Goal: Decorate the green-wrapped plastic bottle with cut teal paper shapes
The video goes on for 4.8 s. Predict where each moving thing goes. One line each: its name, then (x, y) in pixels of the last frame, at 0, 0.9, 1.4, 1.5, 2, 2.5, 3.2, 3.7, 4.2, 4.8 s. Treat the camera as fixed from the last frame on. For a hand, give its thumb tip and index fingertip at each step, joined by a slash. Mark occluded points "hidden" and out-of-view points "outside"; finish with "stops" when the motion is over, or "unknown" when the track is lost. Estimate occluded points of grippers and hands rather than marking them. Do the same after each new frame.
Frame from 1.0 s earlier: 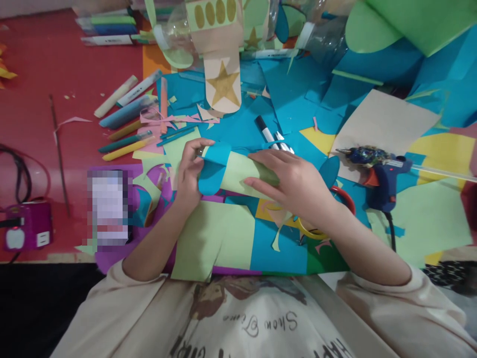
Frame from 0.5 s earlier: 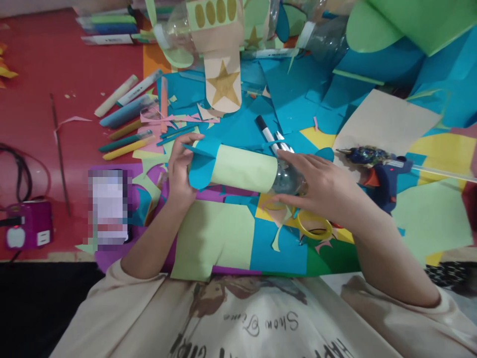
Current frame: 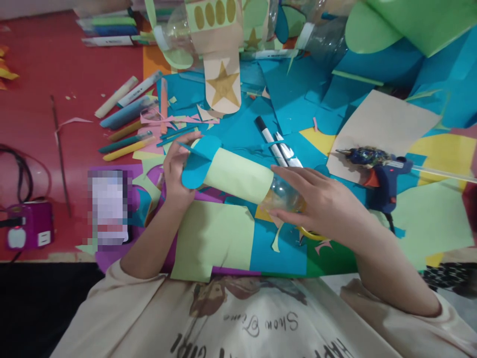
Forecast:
green-wrapped plastic bottle with teal fins: (240, 176) (244, 150) (241, 141) (242, 140) (244, 135) (242, 110) stops
rounded light green paper piece: hidden hidden hidden hidden hidden hidden (258, 153) (248, 147) (229, 176) (212, 150)
jagged light green paper offcut: (168, 149) (168, 149) (168, 149) (168, 149) (195, 165) (191, 156) (263, 183) (257, 177) (264, 166) (281, 156)
right hand: (268, 207)/(271, 169) (252, 204)/(257, 163) (242, 190)/(253, 152) (242, 190)/(253, 150) (249, 184)/(256, 143) (263, 171)/(256, 156) (270, 172)/(263, 175) (281, 158)/(278, 170) (271, 165)/(275, 171) (311, 137)/(307, 135)

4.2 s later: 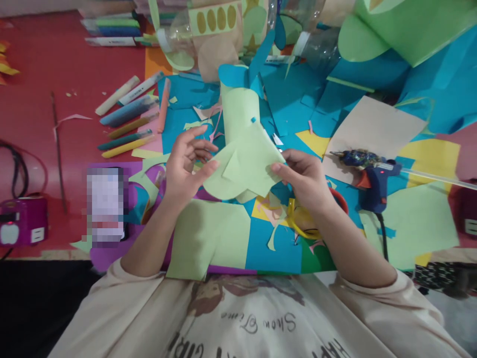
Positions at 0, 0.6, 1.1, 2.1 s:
rounded light green paper piece: (227, 174) (211, 149) (210, 153) (300, 172)
jagged light green paper offcut: (261, 164) (278, 156) (277, 111) (277, 111)
left hand: (221, 164)/(211, 138) (194, 148)/(186, 132) (197, 154)/(193, 132) (231, 181)/(242, 177)
right hand: (268, 163)/(271, 170) (307, 138)/(303, 136) (302, 145)/(295, 142) (320, 149)/(300, 145)

